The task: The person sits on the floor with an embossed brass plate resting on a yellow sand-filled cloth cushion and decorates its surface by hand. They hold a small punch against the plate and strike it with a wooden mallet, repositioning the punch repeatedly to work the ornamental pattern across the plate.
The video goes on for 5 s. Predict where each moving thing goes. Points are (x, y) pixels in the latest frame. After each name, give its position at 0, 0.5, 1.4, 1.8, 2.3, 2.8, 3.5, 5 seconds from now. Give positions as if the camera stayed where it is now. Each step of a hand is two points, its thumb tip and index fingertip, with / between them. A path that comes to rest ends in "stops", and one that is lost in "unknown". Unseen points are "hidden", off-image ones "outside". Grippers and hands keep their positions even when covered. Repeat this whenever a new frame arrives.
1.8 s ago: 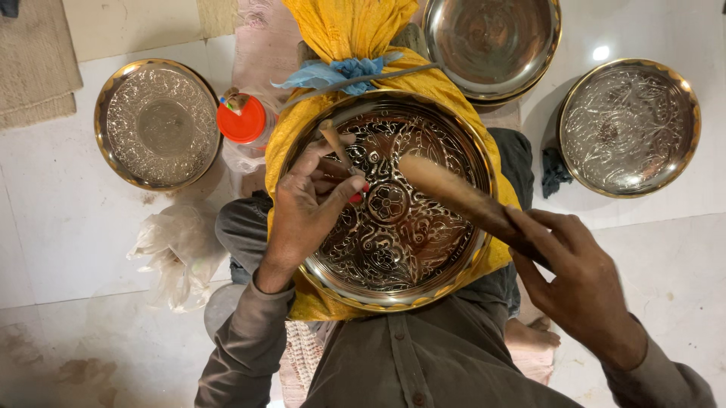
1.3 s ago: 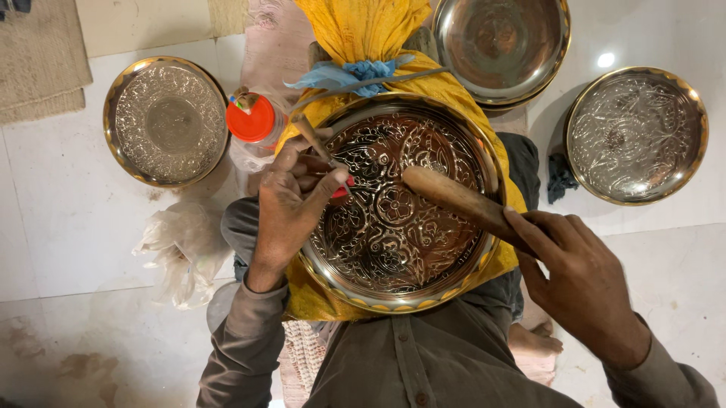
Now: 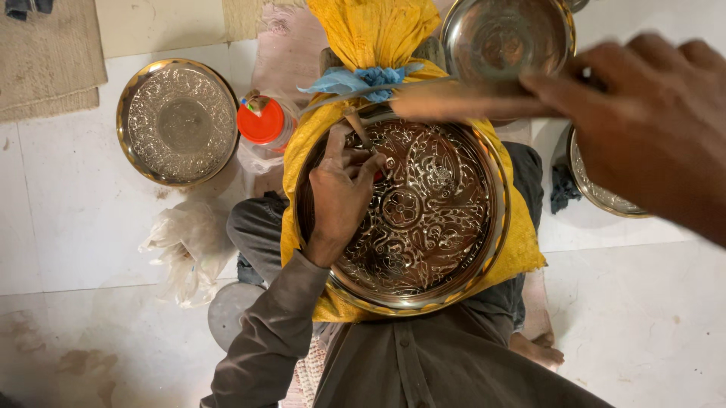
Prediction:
wooden mallet stick: (493, 100) (423, 79) (428, 19) (434, 60) (443, 42) (464, 46) (482, 71) (517, 68)
small punch chisel: (363, 135) (366, 137) (367, 132) (371, 130) (375, 131) (377, 131) (384, 130) (396, 132)
left hand: (379, 155)/(358, 129) (381, 157)/(355, 115) (381, 158)/(364, 129) (383, 157)/(367, 124) (379, 157)/(369, 112) (387, 159)/(372, 111) (389, 162)/(381, 116) (393, 167)/(397, 114)
right hand: (586, 125)/(536, 82) (495, 87)/(443, 36) (496, 70)/(471, 28) (513, 74)/(472, 22) (516, 79)/(475, 33) (511, 97)/(483, 37) (521, 104)/(497, 51) (524, 132)/(519, 79)

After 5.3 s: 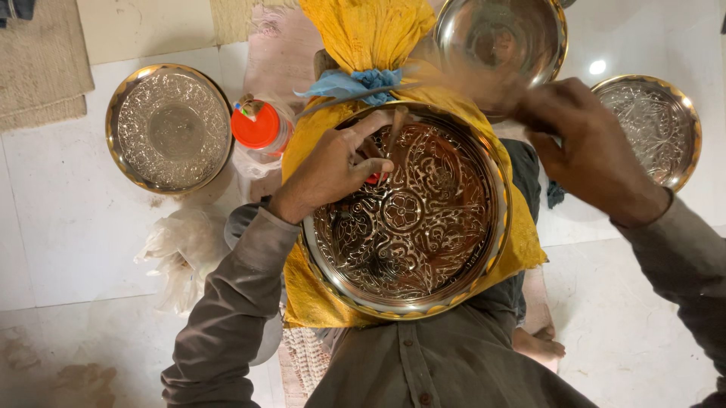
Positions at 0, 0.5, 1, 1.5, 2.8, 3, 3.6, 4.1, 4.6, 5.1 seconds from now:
wooden mallet stick: (488, 91) (479, 115) (485, 121) (482, 133) (493, 81) (492, 91) (468, 126) (481, 130) (498, 132) (506, 132)
small punch chisel: (395, 133) (399, 136) (401, 137) (406, 140) (393, 134) (395, 135) (398, 138) (403, 141) stops
left hand: (392, 166)/(396, 114) (392, 167)/(399, 116) (391, 170)/(402, 122) (392, 170)/(407, 117) (392, 168)/(392, 124) (392, 169)/(393, 120) (393, 171)/(397, 125) (394, 174)/(402, 123) (394, 173)/(406, 128) (394, 176)/(413, 127)
right hand: (527, 137)/(516, 98) (529, 149)/(524, 97) (529, 159)/(530, 105) (528, 176)/(520, 127) (503, 159)/(503, 104) (505, 156)/(505, 104) (508, 169)/(510, 117) (516, 175)/(522, 120) (520, 185)/(529, 135) (519, 190)/(533, 138)

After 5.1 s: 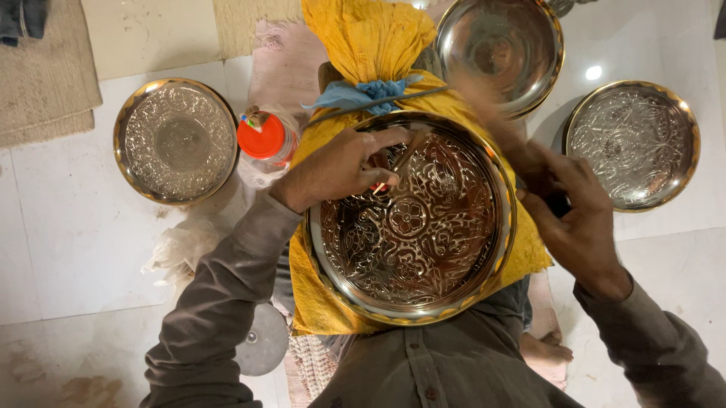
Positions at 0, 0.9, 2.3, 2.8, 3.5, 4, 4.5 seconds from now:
wooden mallet stick: (507, 138) (534, 127) (480, 171) (471, 187) (476, 148) (472, 142) (471, 181)
small punch chisel: (410, 153) (412, 154) (414, 156) (399, 152) (404, 150) (401, 156) (390, 149)
left hand: (397, 183)/(415, 135) (398, 182)/(417, 135) (399, 183)/(428, 136) (394, 184)/(398, 135) (396, 182)/(403, 136) (393, 185)/(403, 142) (391, 180)/(394, 138)
right hand: (522, 195)/(534, 144) (514, 200)/(532, 148) (503, 224)/(510, 174) (513, 223)/(507, 181) (518, 192)/(515, 146) (510, 196)/(508, 152) (517, 221)/(506, 180)

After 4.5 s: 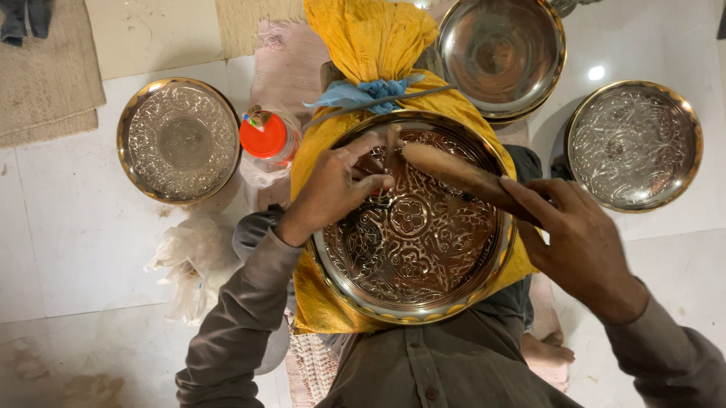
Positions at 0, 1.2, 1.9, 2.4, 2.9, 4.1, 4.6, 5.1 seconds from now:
wooden mallet stick: (472, 180) (473, 79) (462, 96) (475, 88) (479, 79) (466, 107) (455, 116) (468, 102)
right hand: (518, 221)/(507, 180) (506, 141)/(498, 85) (510, 145)/(496, 99) (514, 144)/(516, 85) (505, 142)/(498, 85) (510, 149)/(504, 98) (506, 144)/(503, 98) (509, 151)/(503, 103)

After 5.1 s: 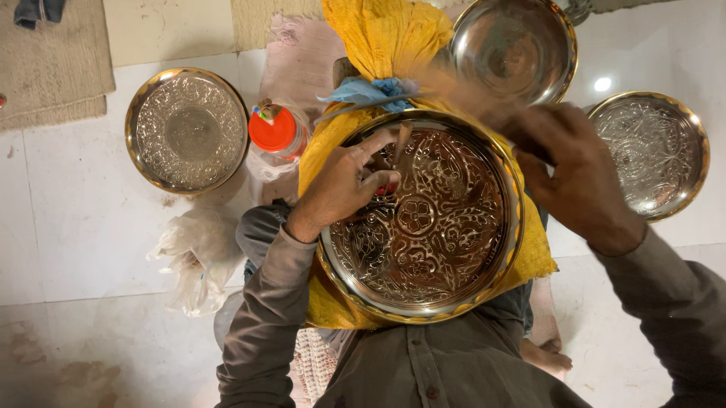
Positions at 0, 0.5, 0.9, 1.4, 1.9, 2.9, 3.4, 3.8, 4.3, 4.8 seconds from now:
wooden mallet stick: (479, 104) (503, 115) (535, 139) (509, 174) (551, 129) (518, 153) (514, 163) (502, 114) (448, 117) (377, 91)
small punch chisel: (399, 145) (374, 129) (405, 153) (429, 155) (431, 156) (432, 155) (372, 130) (351, 159) (346, 165) (344, 166)
left hand: (396, 177)/(400, 136) (388, 160)/(381, 115) (402, 182)/(406, 139) (418, 185)/(432, 141) (416, 185)/(434, 140) (417, 186)/(441, 135) (376, 162)/(375, 112) (365, 184)/(347, 159) (363, 188)/(344, 170) (359, 187)/(338, 165)
right hand: (517, 155)/(514, 107) (531, 173)/(537, 119) (523, 199)/(542, 184) (541, 218)/(546, 170) (541, 199)/(558, 146) (546, 202)/(550, 158) (516, 211)/(535, 189) (510, 168)/(533, 138) (493, 165)/(488, 108) (450, 122)/(405, 69)

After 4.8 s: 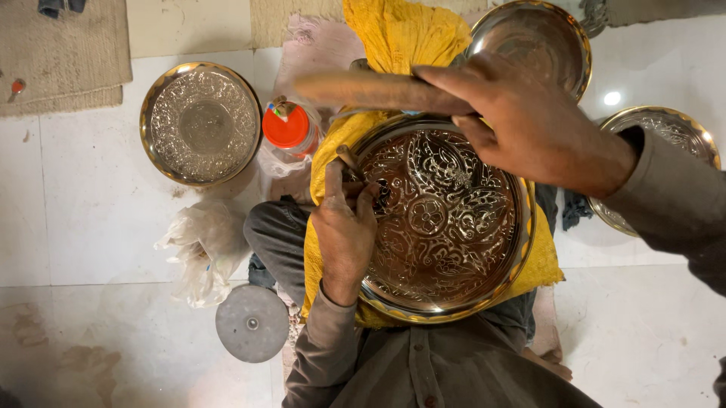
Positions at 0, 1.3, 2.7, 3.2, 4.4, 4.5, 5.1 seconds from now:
wooden mallet stick: (391, 93) (373, 86) (394, 104) (387, 91) (407, 127) (400, 110) (414, 125)
left hand: (367, 187)/(348, 165) (374, 189)/(349, 154) (372, 190)/(352, 159) (376, 189)/(356, 161) (372, 194)/(360, 161) (374, 192)/(360, 161) (375, 191)/(363, 167)
right hand: (462, 127)/(420, 73) (457, 128)/(410, 75) (464, 128)/(423, 79) (469, 134)/(430, 83) (477, 144)/(437, 87) (479, 145)/(439, 92) (486, 138)/(449, 86)

